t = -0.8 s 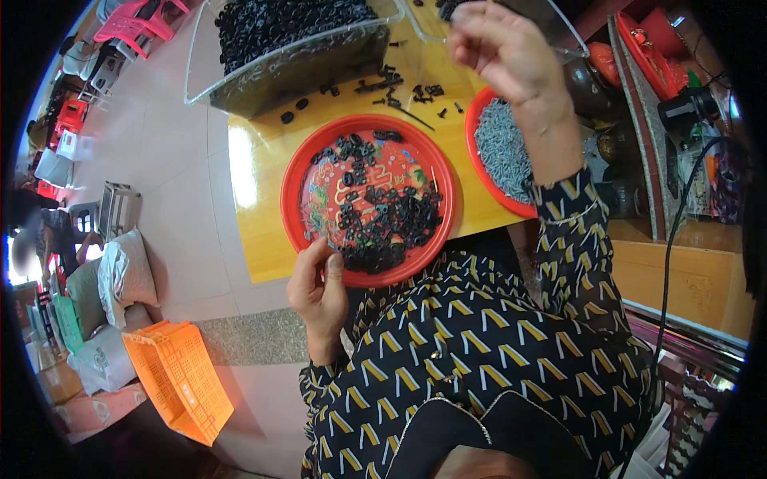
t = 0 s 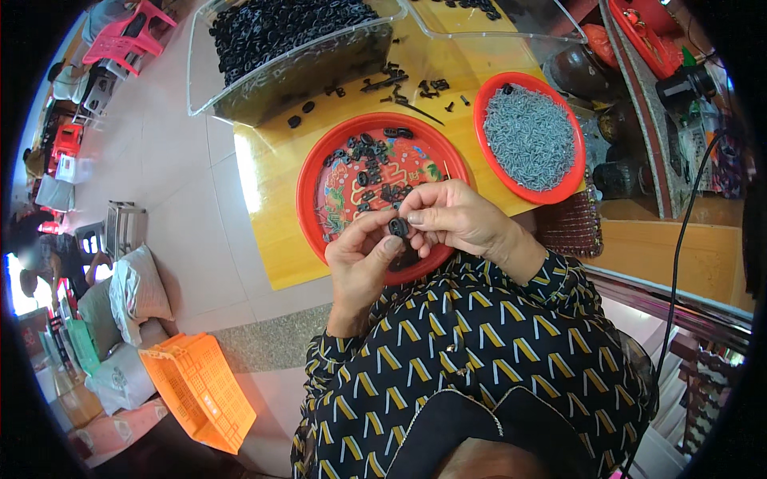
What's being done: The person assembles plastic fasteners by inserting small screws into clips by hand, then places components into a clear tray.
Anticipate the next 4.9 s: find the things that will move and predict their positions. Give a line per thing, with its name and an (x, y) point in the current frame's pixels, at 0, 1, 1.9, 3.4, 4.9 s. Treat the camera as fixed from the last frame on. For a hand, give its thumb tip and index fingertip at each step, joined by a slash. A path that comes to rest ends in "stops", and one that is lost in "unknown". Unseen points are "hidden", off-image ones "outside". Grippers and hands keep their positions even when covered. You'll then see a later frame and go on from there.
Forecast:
black oval plastic clip: (399, 226) (424, 213) hidden hidden hidden
left hand: (397, 238)/(392, 213) (426, 226)/(410, 204) (334, 256)/(319, 244) (300, 249)/(301, 248) (304, 249)/(304, 249)
right hand: (414, 214)/(405, 217) (445, 197)/(435, 205) (487, 112)/(482, 113) (470, 7)/(454, 5) (461, 14)/(454, 13)

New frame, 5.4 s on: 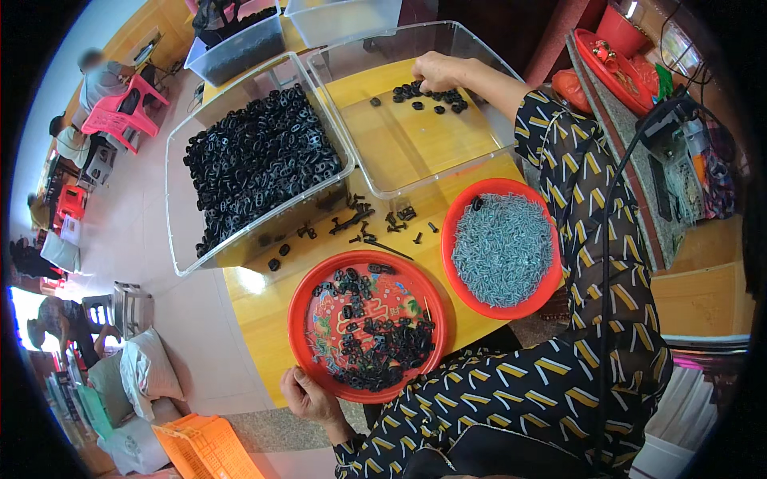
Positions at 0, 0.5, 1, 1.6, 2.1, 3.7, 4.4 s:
left hand: (298, 372)/(300, 371) (299, 368)/(297, 366) (310, 360)/(299, 356) (304, 366)/(294, 359) (332, 349)/(336, 341) (362, 361)/(358, 352) (369, 362)/(364, 351)
right hand: (426, 91)/(428, 84) (443, 81)/(445, 74) (456, 324)/(460, 316) (416, 313)/(403, 309) (410, 323)/(407, 317) (387, 350)/(388, 350) (386, 357)/(388, 353)

